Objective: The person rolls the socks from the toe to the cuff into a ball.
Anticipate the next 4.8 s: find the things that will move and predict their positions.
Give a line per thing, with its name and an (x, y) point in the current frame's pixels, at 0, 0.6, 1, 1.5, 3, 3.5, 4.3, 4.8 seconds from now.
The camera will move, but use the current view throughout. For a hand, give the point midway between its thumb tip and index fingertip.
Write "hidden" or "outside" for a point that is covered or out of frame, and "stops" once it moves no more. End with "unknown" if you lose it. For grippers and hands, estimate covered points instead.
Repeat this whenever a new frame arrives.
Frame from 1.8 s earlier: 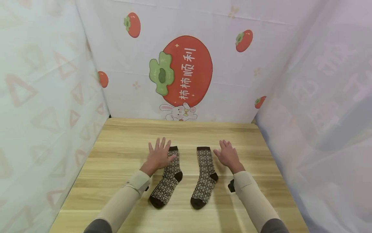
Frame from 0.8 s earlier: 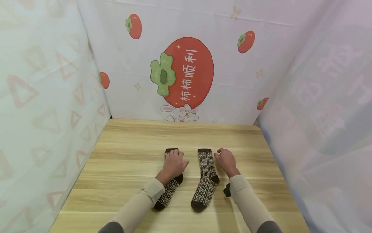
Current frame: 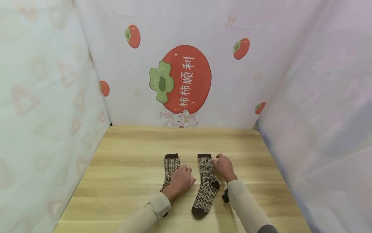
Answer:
left hand: (192, 176) (195, 185) (197, 191) (198, 195) (200, 193) (198, 195) stops

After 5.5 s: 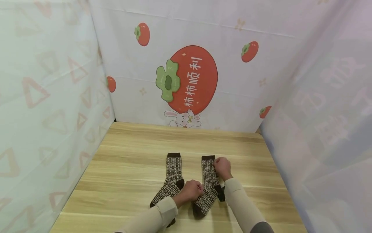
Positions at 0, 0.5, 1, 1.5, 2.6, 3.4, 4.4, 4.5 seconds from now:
brown patterned sock: (210, 186) (209, 185) (208, 185) (204, 185) (197, 184) (192, 184) (186, 183) (185, 183)
left hand: (202, 195) (203, 195) (202, 195) (197, 195) (189, 193) (183, 192) (176, 191) (175, 191)
right hand: (215, 165) (214, 163) (212, 163) (209, 161) (203, 160) (199, 160) (192, 160) (192, 160)

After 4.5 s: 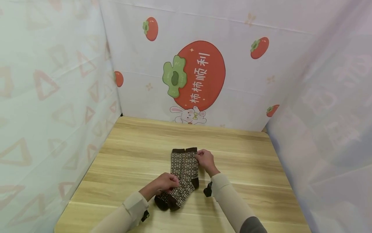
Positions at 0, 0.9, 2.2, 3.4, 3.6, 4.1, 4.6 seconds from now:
brown patterned sock: (189, 179) (182, 179) (177, 179) stops
left hand: (179, 187) (172, 188) (167, 189) (164, 192) (164, 192) stops
right hand: (196, 157) (190, 156) (184, 156) (184, 158) stops

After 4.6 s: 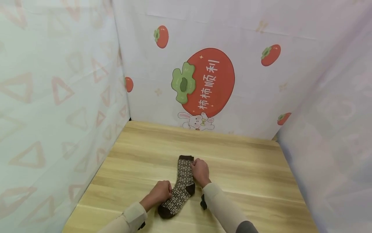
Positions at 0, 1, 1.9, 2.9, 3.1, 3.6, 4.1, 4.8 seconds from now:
left hand: (170, 196) (171, 199) (166, 215) (164, 212) (164, 211) (166, 209) (167, 214) (167, 208)
right hand: (192, 167) (183, 178) (176, 191) (171, 201) (171, 203) (168, 213) (169, 210) (171, 210)

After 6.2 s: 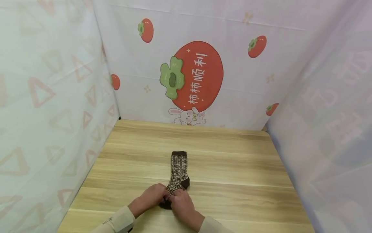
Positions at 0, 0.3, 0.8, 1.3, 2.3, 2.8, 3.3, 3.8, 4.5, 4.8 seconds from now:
left hand: (164, 203) (163, 208) (163, 206) (165, 204) (169, 198) (171, 191) (171, 195) (169, 201) (168, 199) (169, 198)

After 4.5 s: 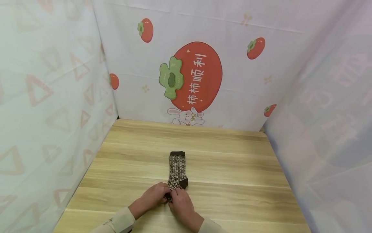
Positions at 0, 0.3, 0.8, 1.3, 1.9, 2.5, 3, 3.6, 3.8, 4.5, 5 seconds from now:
left hand: (166, 199) (167, 198) (170, 197) (173, 196) (173, 192) (173, 188) (173, 191) (172, 189) stops
right hand: (171, 202) (171, 201) (172, 198) (174, 197) (175, 195) (177, 191) (176, 190) (175, 193) (176, 192) (177, 190) (177, 188)

